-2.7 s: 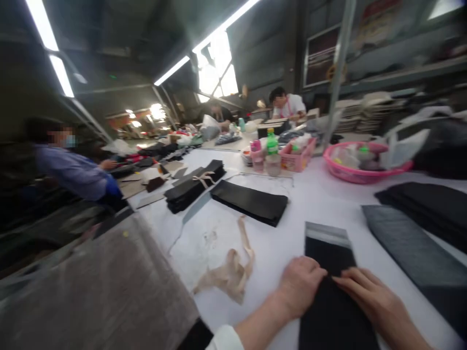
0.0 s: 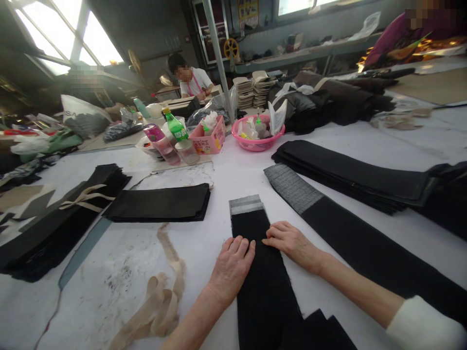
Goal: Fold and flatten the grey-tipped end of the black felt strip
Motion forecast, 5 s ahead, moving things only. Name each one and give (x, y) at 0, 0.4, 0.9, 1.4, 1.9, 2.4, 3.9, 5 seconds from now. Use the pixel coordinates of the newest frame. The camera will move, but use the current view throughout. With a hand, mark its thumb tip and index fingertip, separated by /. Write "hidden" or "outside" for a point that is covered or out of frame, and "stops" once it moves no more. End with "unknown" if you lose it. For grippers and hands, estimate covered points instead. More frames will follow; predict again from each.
left hand: (247, 255)/(256, 241) (250, 254)/(262, 240) (251, 253)/(264, 239) (252, 254)/(266, 241) (253, 255)/(268, 241) (251, 254)/(258, 243) (234, 256)/(240, 246) (237, 252)/(239, 243)
right hand: (269, 244)/(264, 243) (270, 244)/(267, 245) (272, 242)/(271, 242) (276, 243)/(268, 243) (282, 245)/(272, 244) (262, 248)/(254, 241) (260, 248)/(240, 243) (258, 247)/(257, 242)

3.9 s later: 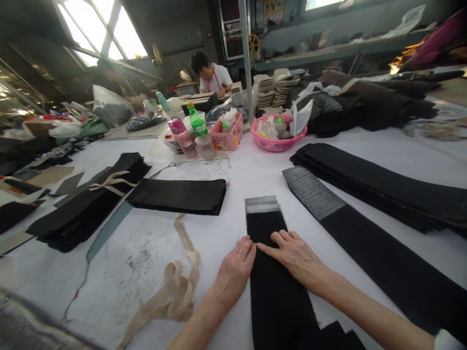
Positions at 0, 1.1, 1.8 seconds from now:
black felt strip with grey tip: (277, 282) (280, 290) (283, 310)
left hand: (251, 255)/(257, 246) (254, 251)/(257, 243) (263, 263)/(266, 267)
right hand: (277, 250)/(258, 243) (275, 249)/(275, 244) (284, 263)/(289, 269)

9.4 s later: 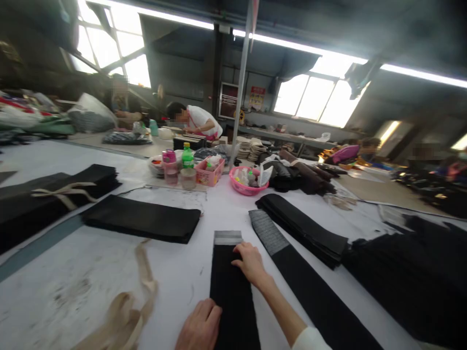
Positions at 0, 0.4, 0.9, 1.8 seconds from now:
black felt strip with grey tip: (233, 297) (232, 293) (230, 288) (229, 282)
left hand: (210, 316)/(219, 318) (208, 316)/(217, 319) (209, 318)/(218, 316) (217, 253)/(223, 252)
right hand: (232, 260)/(233, 254) (231, 249)/(231, 241) (230, 247)/(230, 240) (232, 256)/(227, 255)

